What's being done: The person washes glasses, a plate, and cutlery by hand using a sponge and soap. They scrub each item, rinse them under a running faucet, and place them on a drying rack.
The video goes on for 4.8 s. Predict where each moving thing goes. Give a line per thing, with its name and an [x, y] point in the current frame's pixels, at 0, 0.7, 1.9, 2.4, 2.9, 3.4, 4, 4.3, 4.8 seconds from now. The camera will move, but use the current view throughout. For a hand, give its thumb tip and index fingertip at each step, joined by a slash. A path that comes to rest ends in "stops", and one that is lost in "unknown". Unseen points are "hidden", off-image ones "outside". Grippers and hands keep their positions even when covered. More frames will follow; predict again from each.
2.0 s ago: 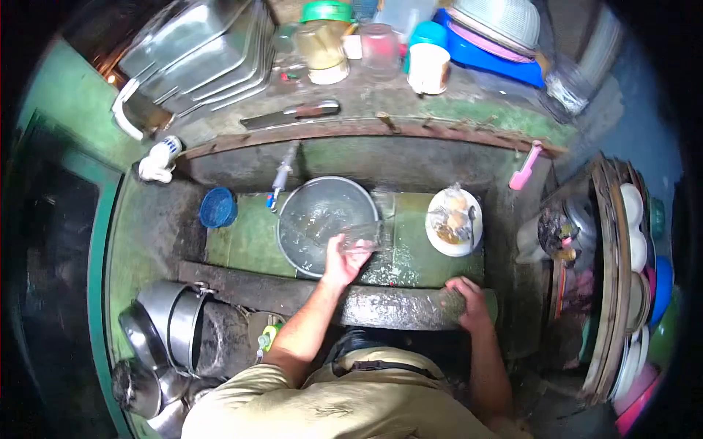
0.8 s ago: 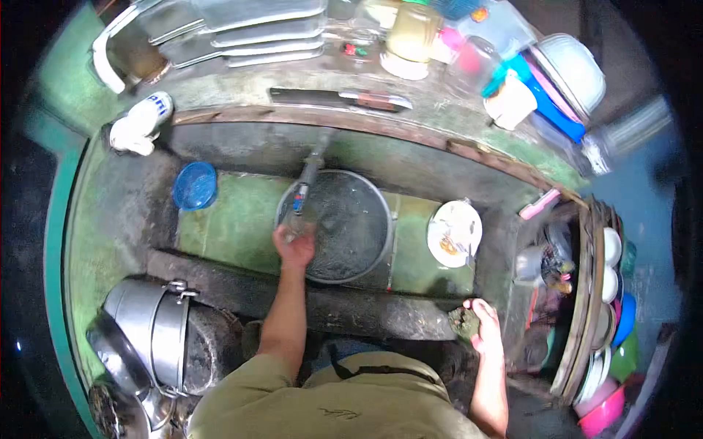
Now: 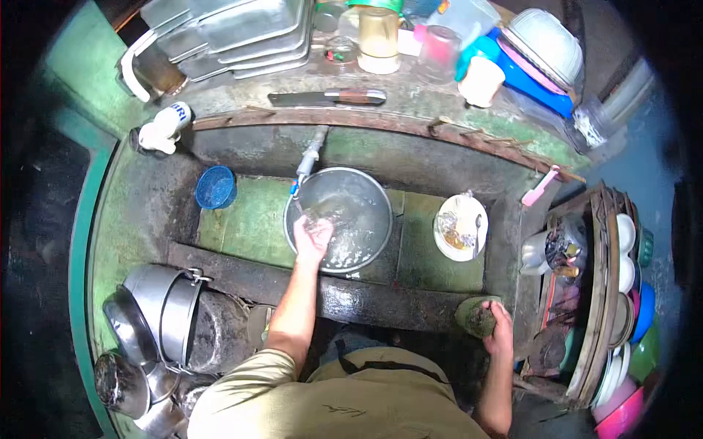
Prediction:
clear glass mug: [317, 219] [303, 213] [435, 240] [458, 260] [463, 246] [458, 251] [447, 259] [449, 265] [424, 251]
green scouring sponge: [479, 319] [459, 301] [489, 314] [483, 264] [468, 253] [463, 251] [446, 258] [449, 268] [428, 264]
left hand: [307, 217]/[315, 213] [289, 219]/[300, 209] [440, 252]/[438, 223] [434, 240]/[449, 253] [444, 239]/[446, 232] [439, 233]/[442, 227] [426, 233]/[432, 239] [438, 282]/[445, 251] [410, 248]/[423, 249]
right hand: [496, 302]/[489, 304] [475, 275]/[467, 279] [504, 294]/[505, 280] [480, 297]/[475, 276] [464, 271]/[467, 260] [455, 274]/[465, 249] [445, 288]/[444, 266] [455, 241]/[457, 255] [429, 251]/[438, 249]

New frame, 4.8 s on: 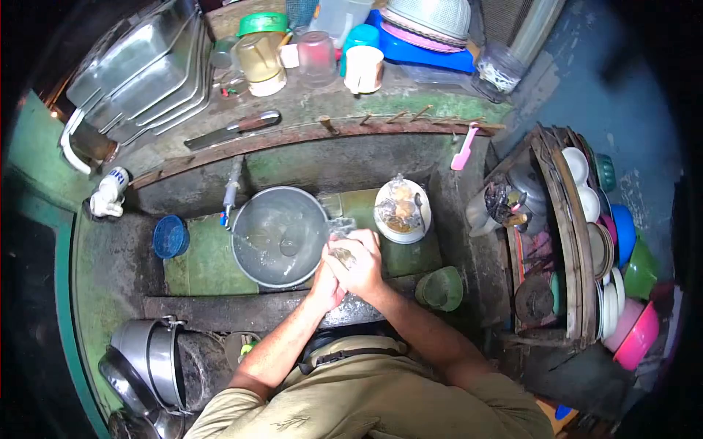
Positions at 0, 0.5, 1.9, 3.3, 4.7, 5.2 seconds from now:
clear glass mug: [342, 244] [334, 254] [299, 262] hidden [246, 234] [244, 239]
green scouring sponge: [344, 255] [368, 246] hidden hidden [440, 292] [440, 292]
left hand: [331, 245]/[347, 242] [346, 260]/[338, 238] [303, 272]/[293, 252] [305, 266]/[292, 253] [243, 239]/[237, 228] [236, 230]/[244, 226]
right hand: [341, 242]/[349, 238] [359, 238]/[370, 230] [298, 269]/[307, 262] [306, 237]/[310, 232] [252, 250]/[256, 248] [251, 256]/[257, 254]

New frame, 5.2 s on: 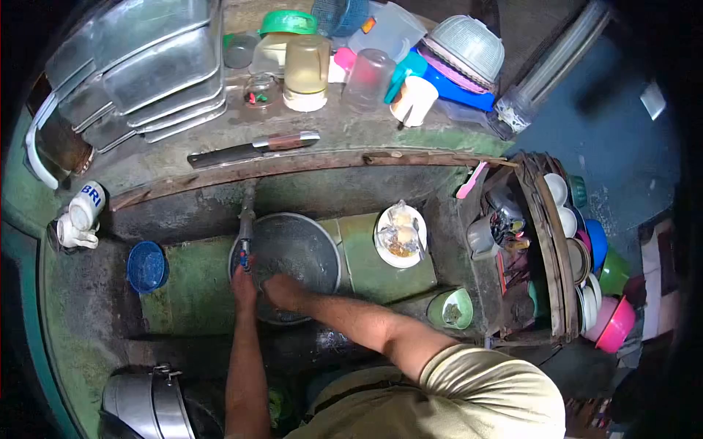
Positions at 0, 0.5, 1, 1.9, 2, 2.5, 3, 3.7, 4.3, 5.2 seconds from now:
clear glass mug: [253, 275] [339, 280] [535, 186] [509, 171] stops
clear glass mug: hidden hidden hidden hidden hidden [256, 280] [254, 297] [247, 286] [254, 279] [523, 179]
left hand: [244, 265]/[250, 260] [336, 292]/[322, 273] [333, 309]/[328, 304] [289, 284]/[279, 280] [281, 287]/[272, 281] [266, 294]/[259, 292] [244, 291]/[263, 285] [243, 280]/[259, 277] [235, 275]/[246, 271] [320, 305]/[312, 295]
right hand: [267, 295]/[271, 292] [356, 266]/[346, 273] [535, 191]/[529, 186] [449, 263]/[439, 272] [439, 269]/[428, 277] [309, 285]/[308, 275] [247, 281]/[256, 277] [263, 296]/[241, 286] [258, 295]/[262, 286] [523, 176]/[507, 164]

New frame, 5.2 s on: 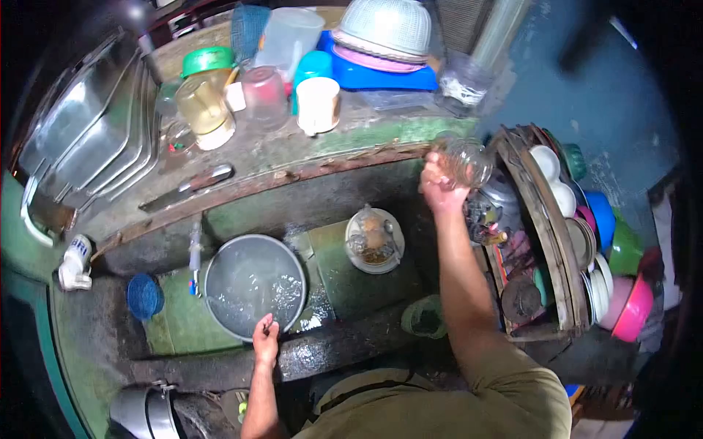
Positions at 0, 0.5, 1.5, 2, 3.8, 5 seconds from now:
clear glass mug: [465, 162] [455, 154] [448, 155] stops
frosted clear mug: hidden hidden [214, 305] [198, 297] [411, 163] [411, 163]
left hand: [277, 322]/[271, 313] [259, 305]/[250, 296] [214, 300]/[227, 295] [221, 313]/[200, 285] [274, 300]/[287, 294] [205, 294]/[200, 284]
right hand: [473, 158]/[447, 147] [441, 159]/[431, 151] [235, 283]/[240, 285] [230, 305]/[225, 298] [355, 286]/[348, 293] [215, 300]/[214, 297]

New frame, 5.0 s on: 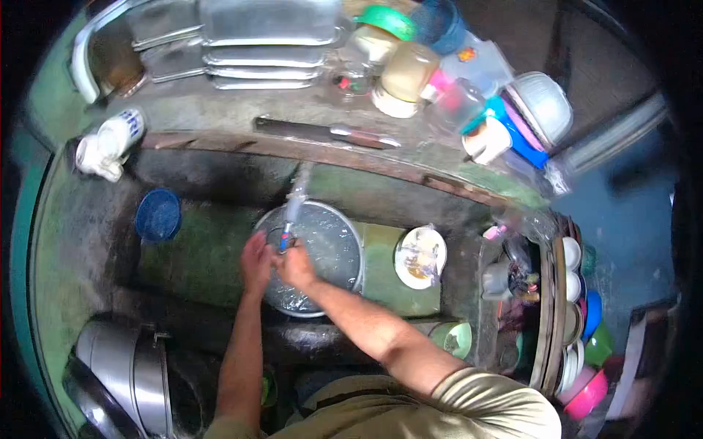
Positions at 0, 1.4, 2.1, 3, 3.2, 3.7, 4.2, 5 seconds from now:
clear glass mug: [276, 258] [541, 212] [505, 205] [518, 200] stops
clear glass mug: hidden hidden hidden [318, 270] [304, 285] [280, 273] [269, 262] [490, 243]
left hand: [271, 251]/[266, 236] [311, 280]/[302, 269] [326, 238]/[305, 227] [293, 257]/[295, 265] [290, 252]/[298, 256] [279, 267]/[276, 251] [263, 266]/[277, 261] [299, 281]/[294, 266]
right hand: [276, 260]/[274, 255] [530, 214]/[525, 215] [495, 217]/[491, 209] [347, 243]/[339, 250] [308, 258]/[302, 254] [281, 285]/[287, 276] [270, 275]/[276, 270] [497, 235]/[480, 227]

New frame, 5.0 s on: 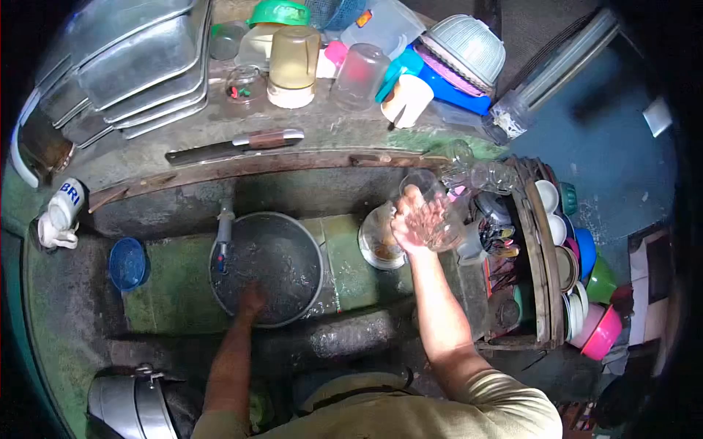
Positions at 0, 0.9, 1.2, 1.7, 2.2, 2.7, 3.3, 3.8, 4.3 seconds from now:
clear glass mug: [432, 211] [456, 202] [449, 187] [444, 154] [441, 171] stops
crumpled clear plastic bag: [382, 228] [382, 228] [382, 228] [384, 229] [386, 230] [379, 230] [377, 235] [408, 215] [389, 229]
left hand: [266, 292]/[259, 279] [283, 298]/[282, 294] [286, 306]/[282, 298] [439, 365]/[448, 354] [502, 329]/[516, 320] [500, 319]/[507, 307] [491, 332]/[499, 321] [399, 324]/[420, 323] [359, 338]/[377, 333]
right hand: [440, 200]/[416, 196] [463, 193]/[444, 182] [463, 184]/[441, 169] [440, 169]/[430, 163] [401, 227]/[399, 223] [394, 227]/[393, 217] [383, 242]/[374, 232] [411, 218]/[409, 213] [394, 229]/[395, 223]

